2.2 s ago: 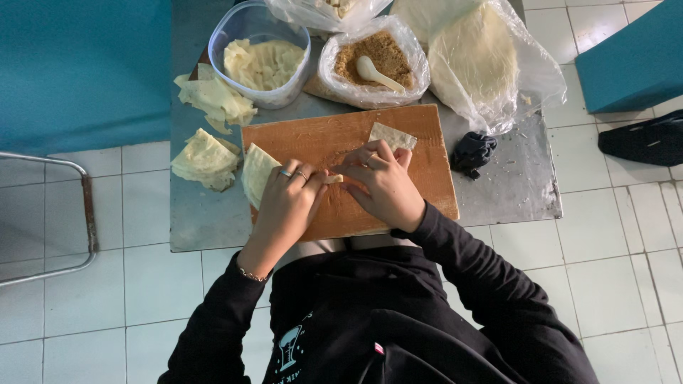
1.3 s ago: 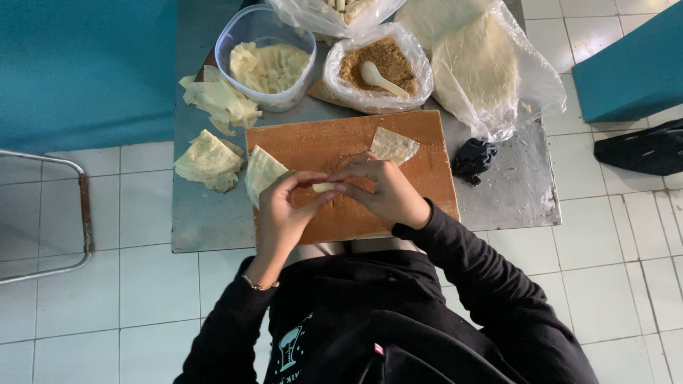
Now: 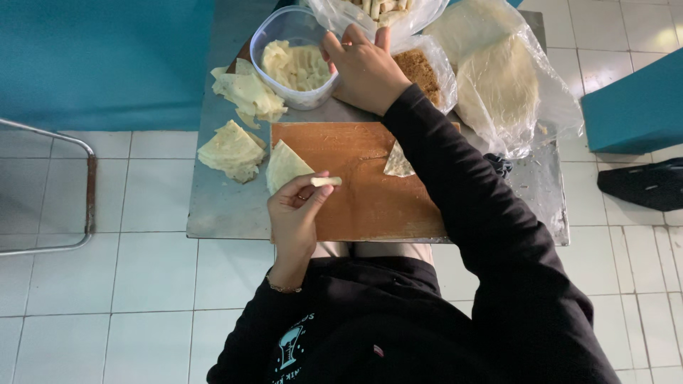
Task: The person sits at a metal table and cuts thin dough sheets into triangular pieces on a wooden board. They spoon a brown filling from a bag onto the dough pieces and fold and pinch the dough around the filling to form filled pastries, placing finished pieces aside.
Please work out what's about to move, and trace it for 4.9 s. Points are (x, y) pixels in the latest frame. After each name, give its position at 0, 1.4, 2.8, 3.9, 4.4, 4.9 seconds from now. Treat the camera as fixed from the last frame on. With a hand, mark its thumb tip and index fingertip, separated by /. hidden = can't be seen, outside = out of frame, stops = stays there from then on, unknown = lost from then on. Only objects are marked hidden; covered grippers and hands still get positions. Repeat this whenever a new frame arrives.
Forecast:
small rolled pastry: (326, 181) (342, 196) hidden hidden hidden hidden
triangular dough wrapper: (398, 162) (398, 162) (398, 162) (385, 175) (348, 201) (348, 201)
white plastic spoon: (405, 87) (405, 87) (405, 87) (414, 71) (402, 88) (419, 81)
left hand: (329, 189)/(325, 175) (348, 203)/(347, 189) (382, 184)/(361, 169) (359, 184)/(356, 176) (320, 211)/(319, 199) (326, 208)/(319, 190)
right hand: (336, 80)/(327, 55) (402, 203)/(391, 187) (414, 68)/(424, 33) (434, 71)/(433, 73) (425, 83)/(422, 82) (461, 76)/(453, 74)

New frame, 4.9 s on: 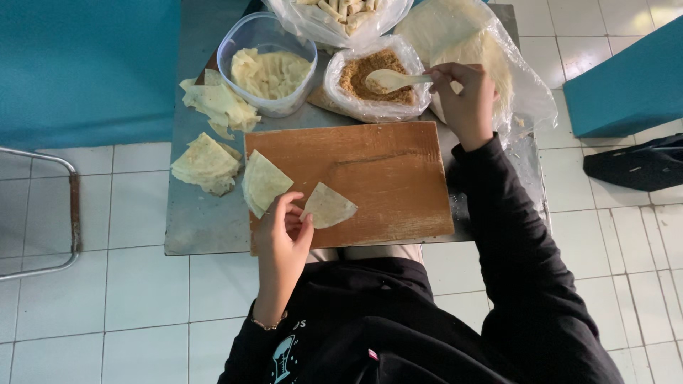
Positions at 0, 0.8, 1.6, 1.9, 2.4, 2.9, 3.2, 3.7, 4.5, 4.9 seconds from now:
white plastic spoon: (396, 80) (347, 194) (344, 211) (348, 199) (381, 93) stops
left hand: (310, 214)/(302, 197) (307, 223)/(303, 212) (305, 224)/(300, 213) (303, 223)/(296, 212) (315, 224)/(305, 208) (315, 225)/(306, 208) (315, 224)/(306, 208) (315, 226)/(307, 212) (324, 213)/(320, 202) (326, 223)/(327, 203)
right hand: (437, 72)/(429, 71) (375, 187)/(370, 181) (394, 221)/(376, 211) (403, 203)/(388, 199) (418, 121)/(414, 92) (366, 210)/(343, 177) (352, 218)/(336, 203) (368, 218)/(364, 198) (352, 218)/(361, 197) (350, 222)/(358, 208)

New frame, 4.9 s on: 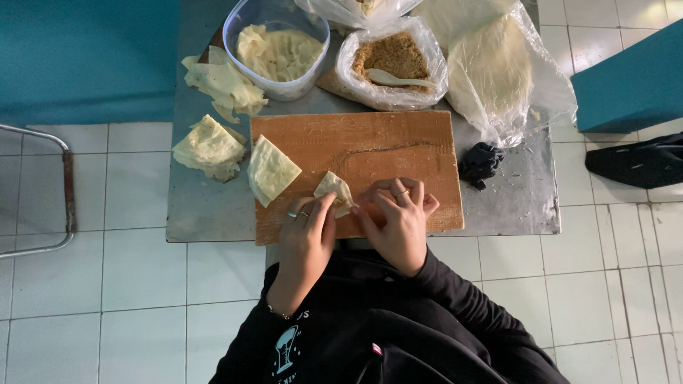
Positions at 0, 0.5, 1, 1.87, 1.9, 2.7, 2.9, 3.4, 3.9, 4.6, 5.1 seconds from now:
triangular dough wrapper: (336, 194) (333, 192) (330, 191) (329, 192) (329, 192) (328, 187) (327, 186) (326, 185) (328, 185) stops
left hand: (331, 212)/(332, 192) (331, 221)/(337, 193) (322, 220)/(337, 199) (321, 200)/(322, 193) (320, 200)/(323, 193) (323, 210)/(326, 195) (320, 205)/(321, 192) (327, 194)/(323, 188) (313, 207)/(320, 194) (316, 199)/(323, 183) (316, 194)/(321, 181)
right hand: (355, 212)/(363, 198) (346, 206)/(348, 177) (345, 225)/(338, 183) (339, 201)/(337, 192) (339, 200)/(336, 193) (340, 202)/(334, 192) (338, 201)/(337, 193) (344, 205)/(334, 190) (340, 205)/(333, 191) (340, 200)/(329, 183) (340, 194)/(330, 180)

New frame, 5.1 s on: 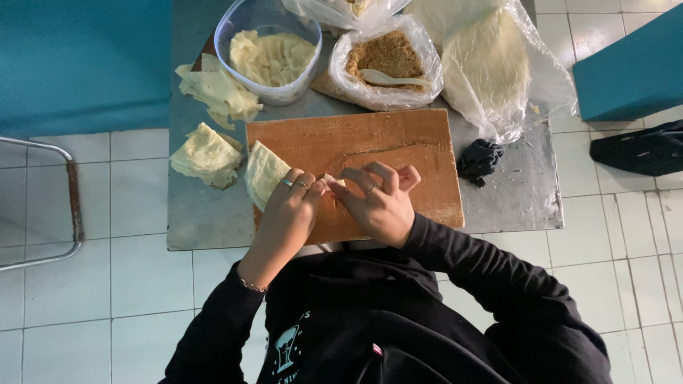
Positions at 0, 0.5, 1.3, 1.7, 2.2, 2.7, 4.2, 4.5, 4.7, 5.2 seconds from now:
triangular dough wrapper: (327, 181) (326, 178) (326, 172) (325, 164) (340, 152) (339, 115) (294, 177) (297, 176) (301, 178) (307, 181)
left hand: (316, 196)/(320, 183) (320, 188)/(318, 179) (311, 182)/(316, 172) (307, 174)/(307, 152) (287, 198)/(271, 176) (265, 173)/(244, 165) (293, 181)/(287, 171) (296, 181)/(291, 173) (300, 182)/(293, 174) (307, 186)/(296, 177)
right hand: (340, 196)/(329, 182) (342, 189)/(333, 173) (343, 182)/(328, 163) (335, 170)/(333, 159) (355, 135)/(345, 132) (354, 108)/(343, 100) (341, 45)/(313, 28) (361, 134)/(335, 86) (367, 181)/(348, 147) (369, 191)/(359, 177)

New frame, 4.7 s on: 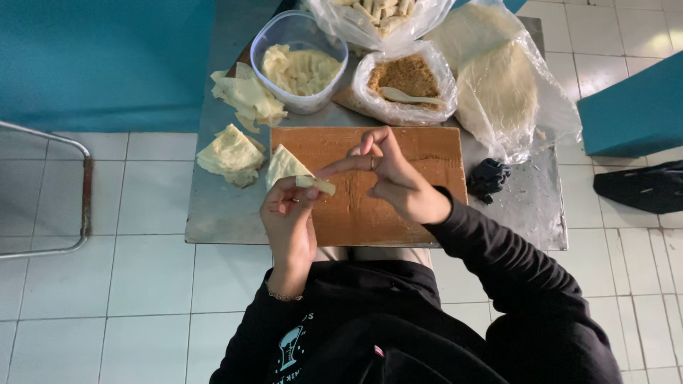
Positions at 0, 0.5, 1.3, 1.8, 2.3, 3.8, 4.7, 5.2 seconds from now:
triangular dough wrapper: (315, 185) (321, 188) (328, 196) (330, 198) (329, 199) hidden hidden hidden
thin stack of triangular dough wrappers: (286, 169) (286, 169) (286, 169) (286, 169) (286, 169) (288, 173) (338, 179) (359, 212)
left hand: (314, 189)/(308, 181) (320, 193)/(310, 183) (329, 203)/(323, 194) (331, 205)/(321, 198) (329, 207)/(319, 201) (305, 195)/(293, 182) (338, 197)/(337, 196) (353, 216)/(344, 208)
right hand: (379, 191)/(365, 156) (380, 201)/(373, 185) (387, 209)/(385, 205) (388, 215)/(394, 209) (379, 226)/(373, 225) (362, 139)/(373, 112) (345, 213)/(355, 187) (368, 207)/(368, 204)

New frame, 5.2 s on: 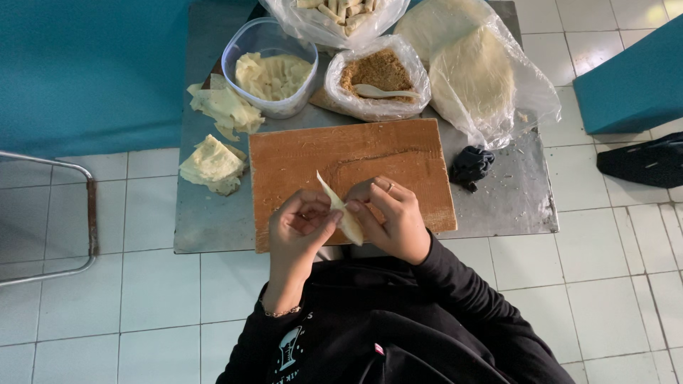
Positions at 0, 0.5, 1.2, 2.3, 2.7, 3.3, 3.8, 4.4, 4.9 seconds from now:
thin stack of triangular dough wrappers: (340, 210) (342, 209) (344, 227) (326, 195) (327, 197) (317, 197) (341, 200) (336, 209) (338, 195)
triangular dough wrapper: hidden hidden (372, 202) (383, 175) (383, 175) (383, 175) (383, 175) (383, 175) hidden
left hand: (340, 215)/(331, 208) (350, 218)/(342, 215) (340, 233)/(329, 236) (328, 210)/(326, 195) (338, 214)/(335, 212) (337, 210)/(333, 210) (334, 214)/(330, 214) (330, 206)/(320, 213) (311, 195)/(314, 210)
right hand: (353, 204)/(353, 201) (354, 208)/(357, 199) (387, 181)/(398, 180) (338, 221)/(342, 200) (345, 217)/(345, 202) (345, 218)/(344, 203) (361, 181)/(360, 173) (336, 199)/(335, 190) (360, 169)/(359, 168)

